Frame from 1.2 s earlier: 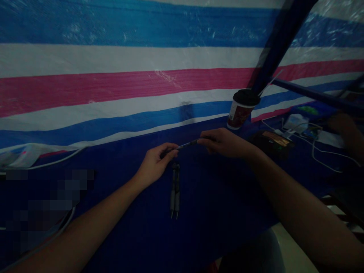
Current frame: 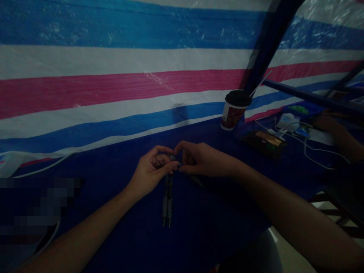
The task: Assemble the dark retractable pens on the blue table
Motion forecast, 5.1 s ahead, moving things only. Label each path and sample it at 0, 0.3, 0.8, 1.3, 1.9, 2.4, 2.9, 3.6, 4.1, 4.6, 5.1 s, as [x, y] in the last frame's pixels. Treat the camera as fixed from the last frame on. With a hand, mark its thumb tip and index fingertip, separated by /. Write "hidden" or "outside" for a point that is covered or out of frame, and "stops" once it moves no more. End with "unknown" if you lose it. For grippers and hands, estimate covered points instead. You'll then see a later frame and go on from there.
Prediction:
dark retractable pen with grey grip: [187, 171] [181, 179] [187, 166] [199, 164] [200, 164] [198, 167] [202, 171] [206, 181] stops
dark retractable pen with grey grip: [170, 199] [170, 199] [170, 199] [170, 199] [170, 197] [164, 180] [168, 179] [171, 155] [180, 159] [180, 154] [178, 151]
left hand: [178, 162]/[172, 154] [177, 160]/[172, 152] [169, 154]/[169, 155] [177, 167]/[169, 171] [176, 169]/[168, 177] [161, 152]/[159, 162] [162, 151]/[162, 158] [161, 146]/[158, 148] [170, 157]/[171, 165] [168, 150]/[168, 167] [166, 148]/[166, 164]
right hand: [180, 170]/[175, 158] [174, 175]/[171, 155] [181, 158]/[177, 140] [191, 152]/[188, 139] [192, 150]/[190, 138] [190, 153]/[188, 139] [192, 157]/[189, 146] [178, 163]/[193, 171] [188, 167]/[207, 168] [188, 152]/[196, 159] [190, 150]/[191, 145]

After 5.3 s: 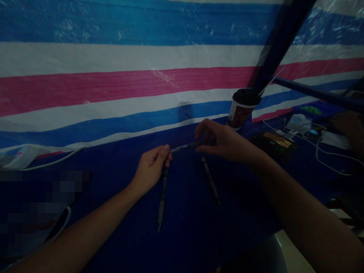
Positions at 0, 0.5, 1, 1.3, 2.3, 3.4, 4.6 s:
dark retractable pen with grey grip: [184, 147] [187, 145] [190, 145] [191, 143] [189, 144] [186, 144] [187, 167]
left hand: [171, 145]/[170, 161] [179, 157]/[181, 160] [180, 158]/[183, 169] [179, 157]/[183, 161] [178, 153]/[179, 158] [173, 149]/[174, 160] [181, 157]/[179, 171]
right hand: [195, 148]/[196, 139] [201, 134]/[206, 123] [210, 131]/[214, 119] [211, 125]/[212, 113] [200, 140]/[203, 139] [200, 138]/[214, 152] [183, 173]/[172, 155]

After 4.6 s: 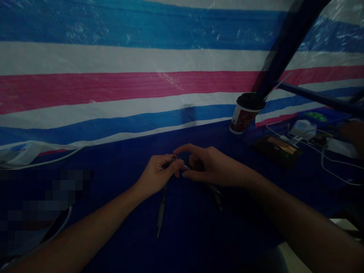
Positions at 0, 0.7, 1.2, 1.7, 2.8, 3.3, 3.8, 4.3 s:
dark retractable pen with grey grip: [189, 170] [211, 167] [217, 169] [217, 169] [220, 174] [224, 176] [217, 179] [217, 179]
dark retractable pen with grey grip: [163, 204] [163, 204] [164, 205] [184, 183] [182, 169] [182, 169] [185, 166] [195, 150]
left hand: [183, 159]/[180, 173] [180, 155]/[179, 158] [175, 179]/[180, 169] [186, 160]/[184, 153] [180, 148]/[178, 143] [182, 148]/[180, 143] [178, 148]/[173, 143] [188, 152]/[186, 151]
right hand: [185, 176]/[174, 157] [198, 153]/[195, 140] [199, 151]/[199, 140] [200, 154]/[199, 140] [200, 160]/[201, 148] [204, 161]/[205, 150] [196, 152]/[202, 153] [197, 148]/[213, 159]

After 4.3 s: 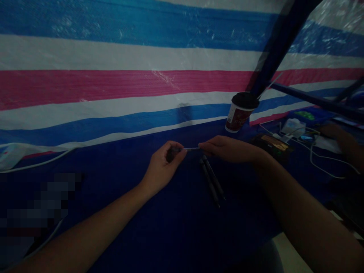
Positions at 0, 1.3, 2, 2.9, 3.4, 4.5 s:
dark retractable pen with grey grip: [192, 149] [189, 158] [188, 149] [189, 147] [187, 148] [190, 153]
left hand: [185, 151]/[183, 151] [189, 161]/[185, 170] [181, 151]/[181, 157] [185, 157]/[186, 161] [185, 156]/[186, 159] [185, 156]/[188, 157]
right hand: [194, 146]/[210, 157] [190, 163]/[191, 161] [194, 147]/[196, 146] [202, 128]/[202, 126] [199, 138]/[199, 132] [199, 143]/[208, 151]

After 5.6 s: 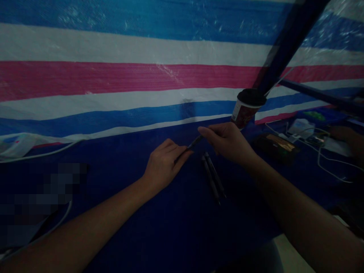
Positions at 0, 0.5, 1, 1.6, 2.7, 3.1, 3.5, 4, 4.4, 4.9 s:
dark retractable pen with grey grip: [216, 175] [216, 175] [216, 175] [216, 175] [216, 175] [216, 175] [216, 175] [216, 175] [218, 176] [213, 182]
dark retractable pen with grey grip: [191, 146] [176, 141] [214, 133] [225, 151] [221, 153] [223, 152] [225, 153] [217, 166] [222, 171] [219, 172]
left hand: [190, 151]/[189, 151] [186, 140]/[184, 150] [187, 142]/[180, 167] [191, 147]/[188, 168] [197, 161]/[193, 171] [198, 160]/[194, 171] [198, 161]/[194, 171] [206, 188]/[216, 175] [208, 187]/[215, 171] [205, 178]/[209, 177]
right hand: [196, 129]/[213, 144] [184, 165]/[176, 159] [231, 101]/[222, 111] [216, 122]/[218, 124] [211, 126]/[213, 125] [214, 123]/[217, 127] [215, 127]/[216, 127] [202, 136]/[204, 132] [204, 145]/[203, 143] [209, 163]/[203, 154]

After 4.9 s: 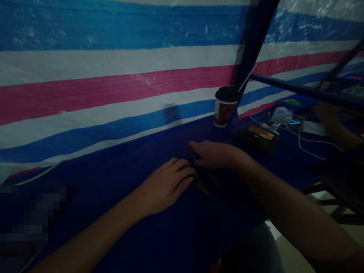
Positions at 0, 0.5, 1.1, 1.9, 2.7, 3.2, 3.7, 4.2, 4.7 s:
dark retractable pen with grey grip: [198, 186] [169, 200] [155, 198] stops
dark retractable pen with grey grip: [201, 182] [173, 196] [160, 196] stops
dark retractable pen with grey grip: [207, 171] [197, 164] [182, 155] [181, 158] [178, 151] [177, 152] [178, 150] [176, 150] [180, 141]
left hand: [193, 180]/[198, 178] [186, 177]/[178, 186] [173, 166]/[168, 179] [177, 163]/[174, 162] [171, 153]/[170, 167] [170, 154]/[170, 168] [170, 154]/[170, 168] [168, 156]/[168, 166] [172, 156]/[173, 159]
right hand: [197, 163]/[190, 156] [186, 154]/[182, 142] [176, 162]/[175, 151] [177, 143]/[194, 159] [182, 140]/[192, 150] [184, 145]/[185, 141] [187, 148]/[184, 135] [189, 139]/[191, 132] [198, 112]/[198, 112]

